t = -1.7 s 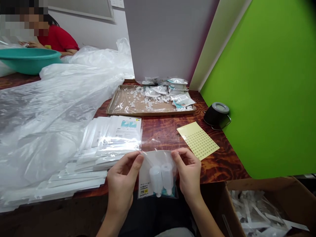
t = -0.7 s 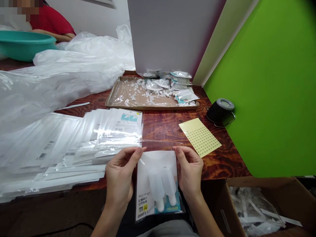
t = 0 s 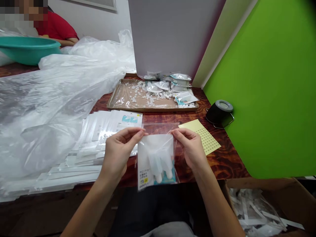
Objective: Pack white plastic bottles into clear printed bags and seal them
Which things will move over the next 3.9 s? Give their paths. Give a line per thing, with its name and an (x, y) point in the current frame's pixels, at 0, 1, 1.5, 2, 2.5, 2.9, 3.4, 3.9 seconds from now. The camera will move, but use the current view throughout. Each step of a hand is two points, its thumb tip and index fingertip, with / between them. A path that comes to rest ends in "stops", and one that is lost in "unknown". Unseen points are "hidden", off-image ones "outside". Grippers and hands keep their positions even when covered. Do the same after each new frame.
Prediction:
clear printed bag filled with white bottles: (157, 160) (161, 152) (162, 153) (162, 152) (163, 152) (164, 154) stops
left hand: (146, 131)/(143, 130) (141, 181)/(153, 178) (150, 166)/(154, 163) (151, 162)/(146, 158) (148, 162)/(139, 161) (149, 163)/(142, 161) (151, 161)/(147, 159) (151, 152)/(152, 158)
right hand: (174, 131)/(173, 131) (180, 178)/(172, 172) (179, 165)/(174, 166) (178, 159)/(178, 164) (179, 160)/(180, 167) (176, 164)/(180, 172) (177, 166)/(181, 174) (179, 166)/(183, 174)

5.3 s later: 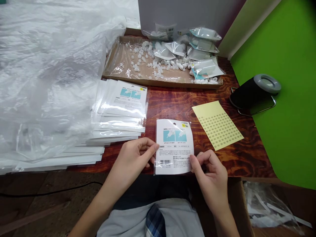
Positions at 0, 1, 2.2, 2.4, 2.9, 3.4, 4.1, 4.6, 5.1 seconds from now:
clear printed bag filled with white bottles: (174, 147) (169, 148) (162, 190) (162, 195) (158, 211) (163, 191) (154, 194) (156, 191) (152, 181)
left hand: (160, 146)/(158, 154) (157, 156)/(152, 157) unknown
right hand: (191, 157)/(198, 169) (193, 158)/(196, 164) (186, 175)/(179, 159) (182, 179)/(173, 161) (181, 192)/(167, 174) (173, 174)/(165, 163) (169, 161)/(169, 157) (167, 159)/(168, 159) (169, 156)/(172, 162)

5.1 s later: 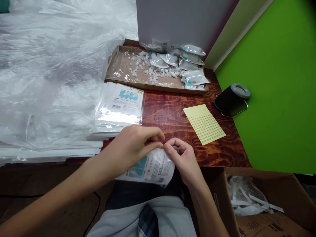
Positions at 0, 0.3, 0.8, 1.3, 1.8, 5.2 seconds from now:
clear printed bag filled with white bottles: (148, 167) (160, 129) (157, 134) (158, 136) (156, 137) hidden
left hand: (162, 143)/(163, 144) (149, 111)/(141, 95) (149, 137)/(145, 134) (151, 142)/(147, 133) (134, 137)/(140, 141) (90, 106)/(79, 99)
right hand: (163, 145)/(165, 152) (175, 138)/(179, 142) (167, 146)/(176, 138) (170, 145)/(175, 145) (179, 140)/(180, 152) (149, 110)/(150, 100)

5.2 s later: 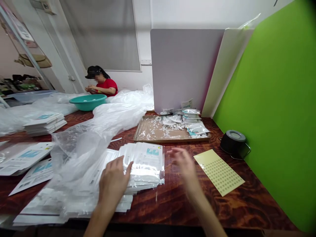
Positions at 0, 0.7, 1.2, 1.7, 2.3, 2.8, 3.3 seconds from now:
stack of empty printed bags: (143, 166) (132, 173) (131, 173) (137, 161) (161, 154) (164, 157) (166, 164)
left hand: (131, 163)/(124, 158) (125, 157)/(116, 158) unknown
right hand: (172, 164)/(170, 156) (136, 178)/(149, 162) (134, 179)/(148, 162) (148, 156)/(152, 150) (163, 155)/(173, 144) (168, 158)/(175, 147) unknown

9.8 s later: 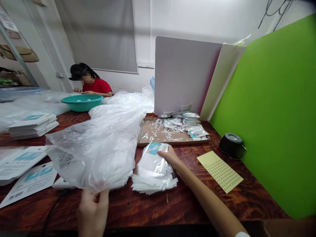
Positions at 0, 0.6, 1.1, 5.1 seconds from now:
single empty clear printed bag: hidden (156, 154) (187, 167) (192, 167)
right hand: (157, 151)/(159, 147) (166, 142)/(167, 141) (188, 151)/(189, 144) (149, 166)/(148, 171)

